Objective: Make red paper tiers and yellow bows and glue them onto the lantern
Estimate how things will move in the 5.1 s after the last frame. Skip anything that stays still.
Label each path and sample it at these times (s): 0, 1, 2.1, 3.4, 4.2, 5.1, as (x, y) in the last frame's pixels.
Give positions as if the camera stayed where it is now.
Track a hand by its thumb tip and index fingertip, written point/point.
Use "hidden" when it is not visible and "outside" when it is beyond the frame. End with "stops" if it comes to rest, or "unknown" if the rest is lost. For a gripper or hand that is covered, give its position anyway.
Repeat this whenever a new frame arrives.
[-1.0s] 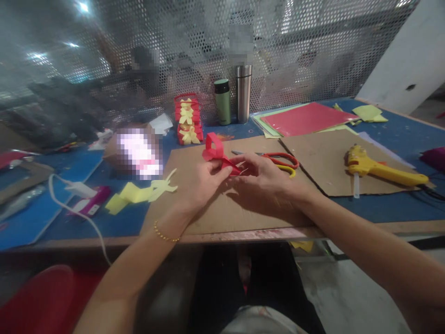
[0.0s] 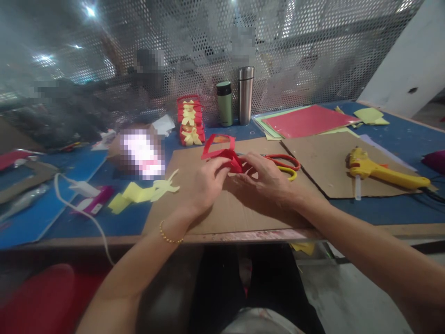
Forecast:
red paper basket with loop handle: (225, 156) (238, 162) (237, 177) (235, 161) (248, 148) (246, 156)
left hand: (226, 168)/(233, 165) (230, 184)/(236, 183) (232, 188)/(238, 189) (237, 166)/(242, 164) (236, 152)/(242, 153) (239, 156)/(247, 156)
right hand: (235, 174)/(231, 169) (253, 160)/(247, 152) (248, 166)/(238, 166) (242, 163)/(232, 158) (252, 150)/(241, 145) (253, 151)/(244, 141)

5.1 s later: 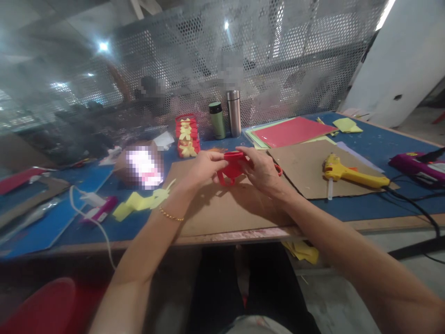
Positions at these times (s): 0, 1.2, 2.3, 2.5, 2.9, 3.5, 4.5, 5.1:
red paper basket with loop handle: (233, 165) (228, 169) (224, 176) (225, 176) (226, 172) (225, 171) (223, 169) (222, 169)
left hand: (227, 165)/(234, 166) (227, 166)/(235, 163) (233, 176)/(237, 182) (231, 177)/(236, 182) (230, 174)/(234, 173) (228, 174)/(234, 172) (226, 171)/(230, 167) (228, 171)/(232, 167)
right hand: (238, 161)/(231, 153) (232, 162)/(223, 158) (226, 170)/(225, 166) (225, 171)/(226, 167) (231, 165)/(232, 162) (230, 167)/(231, 164) (228, 173)/(222, 165) (227, 181)/(220, 174)

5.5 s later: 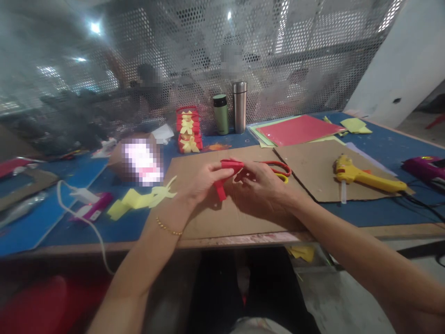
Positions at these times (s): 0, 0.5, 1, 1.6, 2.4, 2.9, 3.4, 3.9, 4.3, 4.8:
left hand: (236, 170)/(240, 167) (237, 169)/(242, 167) (238, 168)/(239, 166) (240, 174)/(244, 164) (231, 170)/(235, 167) (232, 169)/(236, 169) (234, 167)/(235, 168) (230, 161)/(230, 164) (233, 158)/(231, 158) (236, 166)/(239, 159)
right hand: (233, 182)/(225, 177) (242, 161)/(237, 162) (243, 161)/(240, 164) (240, 161)/(238, 165) (233, 169)/(233, 167) (232, 172)/(234, 170) (232, 170)/(231, 169) (233, 167)/(236, 169) (236, 164)/(236, 164) (237, 165)/(234, 165)

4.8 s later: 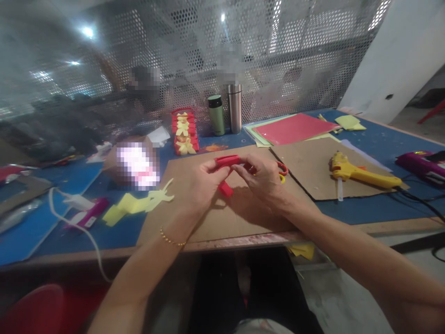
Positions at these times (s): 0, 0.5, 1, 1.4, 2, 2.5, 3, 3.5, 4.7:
red paper basket with loop handle: (226, 165) (225, 165) (224, 172) (222, 167) (220, 169) (232, 180) (232, 179) (236, 183) (231, 176)
left hand: (232, 167)/(235, 161) (232, 168)/(235, 160) (229, 167)/(229, 160) (216, 159)/(215, 150) (215, 155)/(214, 151) (234, 167)/(237, 162) (239, 172)/(239, 168) (241, 175)/(235, 172) (226, 167)/(223, 166)
right hand: (233, 166)/(231, 167) (232, 164)/(234, 172) (238, 158)/(231, 165) (244, 151)/(234, 159) (237, 160)/(228, 162) (232, 165)/(228, 163) (238, 159)/(233, 165) (242, 156)/(238, 163) (252, 146)/(247, 157)

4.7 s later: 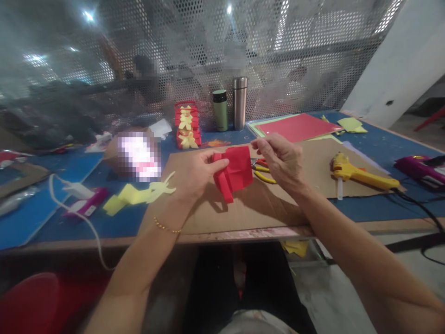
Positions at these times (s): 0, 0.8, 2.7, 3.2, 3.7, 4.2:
red paper basket with loop handle: (234, 171) (216, 160) (227, 159) (229, 162) (234, 154) (219, 151)
left hand: (230, 161)/(227, 160) (212, 151)/(210, 146) (218, 155)/(219, 153) (223, 160)/(221, 161) (233, 167)/(235, 162) (231, 165)/(226, 162)
right hand: (258, 140)/(251, 152) (229, 169)/(213, 161) (236, 152)/(230, 164) (234, 168)/(237, 168) (243, 160)/(240, 161) (238, 166)/(225, 165)

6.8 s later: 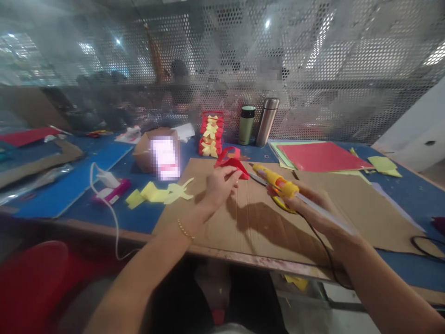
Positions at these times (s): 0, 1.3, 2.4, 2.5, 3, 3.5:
yellow hot glue gun: (280, 185) (281, 181) (289, 180) (297, 179) (351, 209) (366, 216)
right hand: (282, 196)/(269, 190) (285, 192)/(277, 203) (289, 191)/(275, 197) (296, 191)/(284, 198) (346, 213)/(354, 221) (262, 172)/(250, 173)

